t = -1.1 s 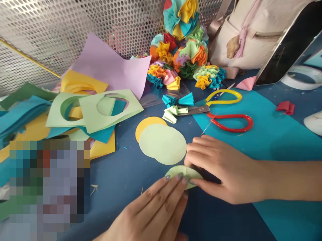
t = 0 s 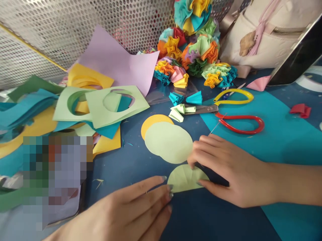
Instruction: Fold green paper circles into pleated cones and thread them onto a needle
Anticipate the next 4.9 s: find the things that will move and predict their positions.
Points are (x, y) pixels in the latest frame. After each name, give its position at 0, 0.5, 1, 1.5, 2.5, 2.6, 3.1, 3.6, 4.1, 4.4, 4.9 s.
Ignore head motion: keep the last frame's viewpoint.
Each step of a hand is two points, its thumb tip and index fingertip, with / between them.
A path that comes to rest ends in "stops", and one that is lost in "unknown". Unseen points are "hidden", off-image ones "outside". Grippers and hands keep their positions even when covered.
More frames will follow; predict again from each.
light green paper circle: (188, 179) (189, 179) (195, 179) (197, 185) (203, 172) (203, 174) (195, 172) (198, 172) (200, 169) (200, 170) (199, 175)
left hand: (158, 237)/(172, 213) (180, 223)/(190, 196) (196, 222)/(201, 192) (200, 214)/(197, 199) (197, 177)/(197, 178) (200, 180)/(198, 182) (201, 188)/(208, 186) (209, 197)/(203, 178) (197, 176)/(189, 181) (200, 176)/(197, 179) (203, 184)/(196, 185)
right hand: (199, 178)/(196, 171) (200, 178)/(199, 172) (204, 166)/(201, 164) (198, 177)/(198, 169) (207, 191)/(214, 180) (207, 187)/(211, 184) (201, 179)/(208, 178) (203, 180)/(205, 178) (207, 178)/(210, 179) (208, 174)/(207, 181) (204, 185)/(206, 185)

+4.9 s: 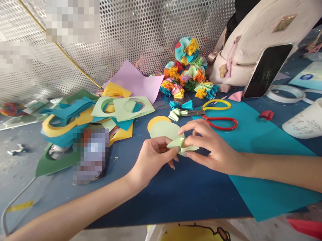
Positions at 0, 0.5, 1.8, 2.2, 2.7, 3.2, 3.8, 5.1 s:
light green paper circle: (182, 145) (180, 148) (184, 149) (177, 144) (182, 146) (182, 147) (185, 159) (175, 143)
left hand: (184, 150)/(180, 153) (181, 156)/(187, 153) (179, 154)/(177, 157) (174, 141)/(173, 146) (179, 152)/(184, 153) (183, 155)/(181, 158) (182, 161)/(184, 169) (169, 153)/(171, 142)
right hand: (185, 152)/(186, 152) (184, 152)/(183, 152) (183, 145)/(197, 149) (190, 141)/(183, 136) (184, 147)/(186, 147) (185, 147)/(190, 149) (185, 154)/(194, 161) (200, 124)/(201, 125)

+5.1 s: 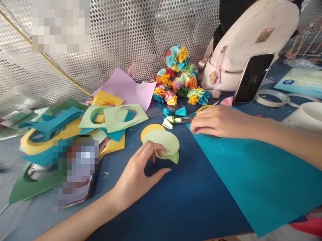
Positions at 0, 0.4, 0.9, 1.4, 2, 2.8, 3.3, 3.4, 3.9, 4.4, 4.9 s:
light green paper circle: (170, 155) (169, 154) (170, 156) (174, 160) (178, 170) (176, 174) (177, 175) (178, 176) (179, 174) (178, 171) (176, 171)
thin metal needle: hidden (185, 161) (181, 161) (179, 156) (178, 164) (174, 163) hidden hidden hidden hidden hidden
left hand: (165, 166)/(165, 154) (167, 157)/(172, 147) (165, 158)/(170, 159) (167, 159)/(172, 161) (176, 166)/(175, 170) (172, 169)/(172, 176) (174, 173)/(168, 178) (173, 172)/(168, 178) (172, 170)/(176, 178) (176, 176)/(176, 179) (174, 178)/(171, 183)
right hand: (195, 133)/(196, 134) (192, 149)/(187, 153) (191, 153)/(187, 155) (188, 152)/(186, 154) (186, 157)/(183, 162) (183, 162)/(180, 164) (179, 170)/(180, 170) (177, 171)/(182, 170) (179, 168)/(182, 169) (181, 170)/(185, 175) (183, 173)/(184, 177)

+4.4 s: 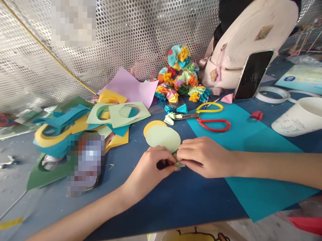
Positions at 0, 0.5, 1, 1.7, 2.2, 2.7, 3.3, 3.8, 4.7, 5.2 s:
light green paper circle: (179, 163) (176, 162) (177, 163) (172, 158) (172, 149) (177, 158) (179, 163) (180, 164) (182, 172) (178, 176)
thin metal needle: hidden hidden hidden hidden (184, 137) (180, 151) (178, 154) (177, 156) (179, 164) (177, 160)
left hand: (176, 167)/(176, 170) (174, 169)/(171, 173) (174, 168)/(172, 173) (168, 155)/(169, 157) (166, 150)/(169, 151) (171, 156)/(172, 157) (169, 158)/(181, 163) (174, 161)/(178, 162) (177, 164)/(177, 167) (171, 161)/(175, 169)
right hand: (181, 162)/(184, 166) (182, 164)/(184, 168) (187, 167)/(187, 168) (181, 159)/(181, 160) (198, 130)/(190, 134) (187, 151)/(185, 152) (187, 150)/(186, 155) (188, 150)/(185, 157) (186, 159)/(187, 161) (185, 157)/(182, 159)

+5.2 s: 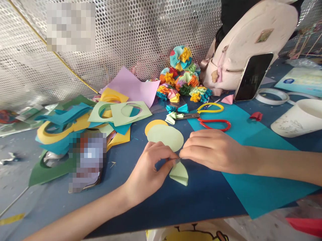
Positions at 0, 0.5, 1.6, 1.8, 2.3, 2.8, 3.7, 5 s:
light green paper circle: (179, 173) (180, 173) (183, 165) (181, 164) (182, 164) (173, 148) (179, 159) (177, 165)
thin metal needle: (179, 158) (179, 161) hidden hidden hidden (182, 148) (178, 150) (177, 156)
left hand: (173, 159)/(177, 166) (175, 165)/(172, 170) (178, 161)/(178, 165) (176, 158)/(179, 164) (179, 163)/(178, 164) (171, 150)/(172, 143) (172, 151)/(173, 164) (173, 156)/(173, 162)
right hand: (187, 155)/(184, 157) (185, 159)/(183, 159) (187, 157)/(189, 164) (185, 154)/(189, 161) (185, 158)/(189, 166) (186, 147)/(189, 147) (186, 145)/(184, 148) (184, 152)/(183, 155)

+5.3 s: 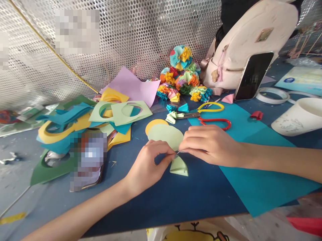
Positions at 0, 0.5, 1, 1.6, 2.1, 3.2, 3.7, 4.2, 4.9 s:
light green paper circle: (179, 166) (179, 167) (181, 161) (180, 162) (180, 162) (180, 157) (174, 149) (172, 102) (176, 110)
thin metal needle: (178, 153) (177, 160) hidden hidden hidden hidden (200, 162) (199, 157) (196, 125)
left hand: (172, 153)/(174, 161) (174, 161)/(170, 166) (179, 159)/(175, 161) (175, 159)/(174, 164) (175, 161)/(175, 165) (173, 155)/(175, 160) (165, 153)/(171, 151) (169, 105)/(173, 102) (178, 158)/(183, 140)
right hand: (184, 150)/(182, 151) (181, 157)/(182, 159) (183, 154)/(185, 159) (181, 156)/(185, 160) (182, 157)/(184, 160) (187, 151)/(195, 154) (210, 153)/(209, 157) (210, 151)/(208, 154) (206, 123)/(201, 124)

